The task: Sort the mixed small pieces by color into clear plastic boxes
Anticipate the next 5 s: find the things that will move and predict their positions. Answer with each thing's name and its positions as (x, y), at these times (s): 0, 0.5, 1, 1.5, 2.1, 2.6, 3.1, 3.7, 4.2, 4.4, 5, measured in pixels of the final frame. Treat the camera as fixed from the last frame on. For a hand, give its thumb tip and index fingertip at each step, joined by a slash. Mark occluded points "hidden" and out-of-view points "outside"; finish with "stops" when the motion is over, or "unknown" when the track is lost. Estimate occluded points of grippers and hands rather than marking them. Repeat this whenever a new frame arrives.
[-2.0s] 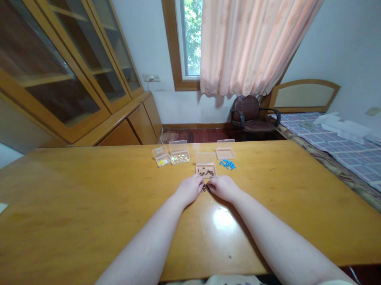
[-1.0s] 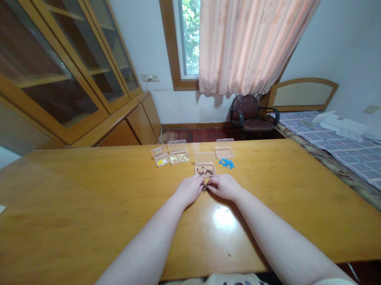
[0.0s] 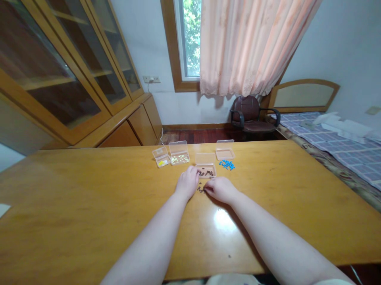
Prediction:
left hand: (197, 174)/(199, 172) (197, 176)/(198, 174) (199, 184)/(200, 184) (199, 183)/(198, 183) (196, 181)/(194, 182) (201, 185)/(198, 182) (199, 184)/(197, 185) (197, 184)/(197, 184) (195, 183)/(195, 186) stops
right hand: (206, 189)/(206, 190) (214, 173)/(212, 173) (210, 184)/(209, 183) (208, 187)/(209, 188) (209, 186)/(209, 188) (214, 174)/(212, 173) (212, 178)/(213, 181) (204, 191)/(205, 191) (208, 181)/(206, 181) (214, 174)/(211, 173) (213, 175)/(211, 174)

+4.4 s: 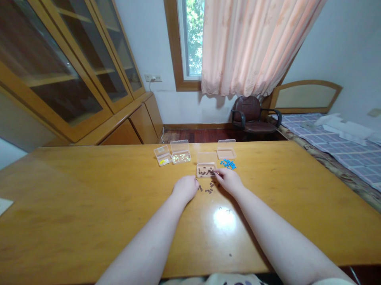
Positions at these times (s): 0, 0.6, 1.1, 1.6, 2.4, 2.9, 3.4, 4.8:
left hand: (195, 181)/(195, 185) (196, 179)/(194, 183) (196, 169)/(195, 172) (198, 170)/(199, 171) (196, 188)/(199, 188) (197, 190)/(198, 189) (198, 185)/(197, 188) (194, 185)/(195, 187)
right hand: (216, 173)/(213, 172) (215, 174)/(212, 174) (203, 187)/(198, 186) (202, 190)/(202, 191) (214, 172)/(212, 169) (211, 184)/(215, 187) (209, 192)/(213, 191) (212, 184)/(215, 185)

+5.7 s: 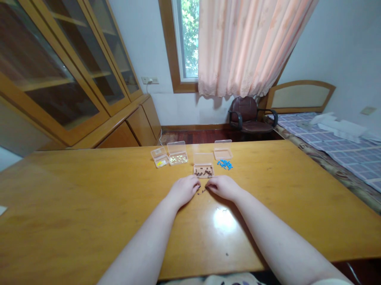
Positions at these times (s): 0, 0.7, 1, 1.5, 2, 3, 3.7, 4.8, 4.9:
left hand: (198, 185)/(199, 186) (198, 193)/(197, 193) (198, 191)/(197, 192) (197, 175)/(198, 175) (197, 186)/(196, 186) (196, 185)/(197, 188) (196, 184)/(196, 185) (195, 176)/(198, 173) (197, 179)/(199, 178)
right hand: (209, 187)/(206, 188) (208, 183)/(206, 183) (209, 189)/(205, 189) (208, 187)/(205, 188) (211, 176)/(209, 174) (207, 186)/(207, 188) (212, 175)/(208, 174) (207, 189)/(206, 191) (207, 190)/(206, 191)

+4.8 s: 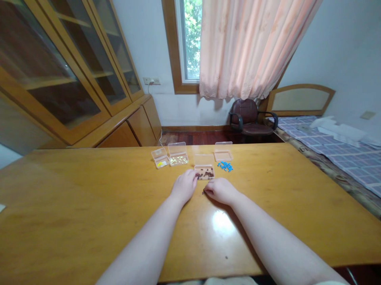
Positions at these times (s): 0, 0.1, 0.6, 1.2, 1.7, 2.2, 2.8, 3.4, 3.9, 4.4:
left hand: (195, 178)/(198, 175) (197, 180)/(199, 180) (201, 194)/(203, 193) (203, 189)/(204, 189) (196, 178)/(198, 178) (187, 172)/(187, 172) (189, 160)/(189, 162) (189, 169)/(189, 170) (207, 185)/(208, 184) (206, 188)/(210, 186)
right hand: (207, 191)/(206, 193) (207, 191)/(206, 193) (214, 175)/(211, 172) (210, 184)/(210, 187) (208, 188)/(208, 191) (210, 177)/(207, 177) (215, 172)/(213, 174) (217, 171)/(214, 173) (215, 178)/(214, 181) (218, 187)/(216, 186)

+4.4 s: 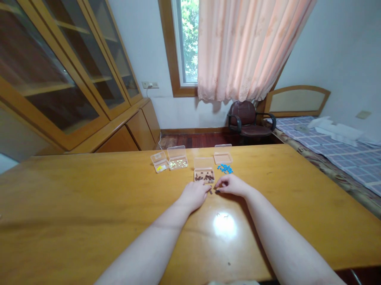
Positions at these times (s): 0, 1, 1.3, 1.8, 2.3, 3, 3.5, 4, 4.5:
clear plastic box with brown pieces: (204, 173) (204, 173) (204, 173) (204, 173) (204, 173) (205, 172) (203, 171) (200, 163) (190, 158)
clear plastic box with pale gold pieces: (177, 161) (177, 161) (177, 161) (177, 161) (177, 161) (177, 161) (177, 161) (174, 159) (170, 158)
left hand: (207, 192)/(210, 189) (199, 177)/(198, 177) (205, 188)/(205, 187) (208, 192)/(208, 191) (208, 190)/(206, 189) (202, 178)/(196, 162) (199, 178)/(193, 163) (188, 175)/(183, 164) (179, 171)/(175, 163)
right hand: (219, 190)/(216, 189) (214, 192)/(212, 190) (214, 191)/(212, 193) (216, 176)/(213, 175) (215, 178)/(212, 178) (216, 176)/(213, 173) (208, 186)/(206, 175) (199, 184)/(201, 168) (192, 175)/(194, 163)

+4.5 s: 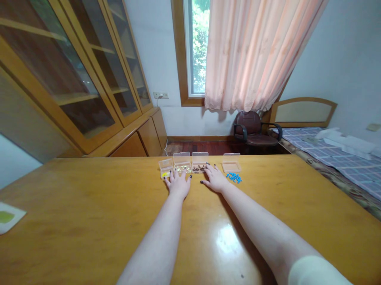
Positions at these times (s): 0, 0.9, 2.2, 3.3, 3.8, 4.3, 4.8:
empty clear plastic box: (231, 165) (232, 164) (224, 180) (221, 178) stops
pile of small blue pieces: (234, 177) (233, 176) (231, 193) (221, 197) stops
left hand: (189, 177)/(185, 170) (207, 188)/(206, 173) (222, 205)/(223, 187) (212, 191)/(214, 187) (213, 193)/(215, 192) (214, 193)/(216, 191) (207, 188)/(208, 186)
right hand: (202, 182)/(203, 170) (237, 177)/(233, 171) (236, 193)/(238, 181) (231, 191)/(228, 190) (228, 196)/(222, 194) (229, 195)/(225, 196) (232, 193)/(228, 193)

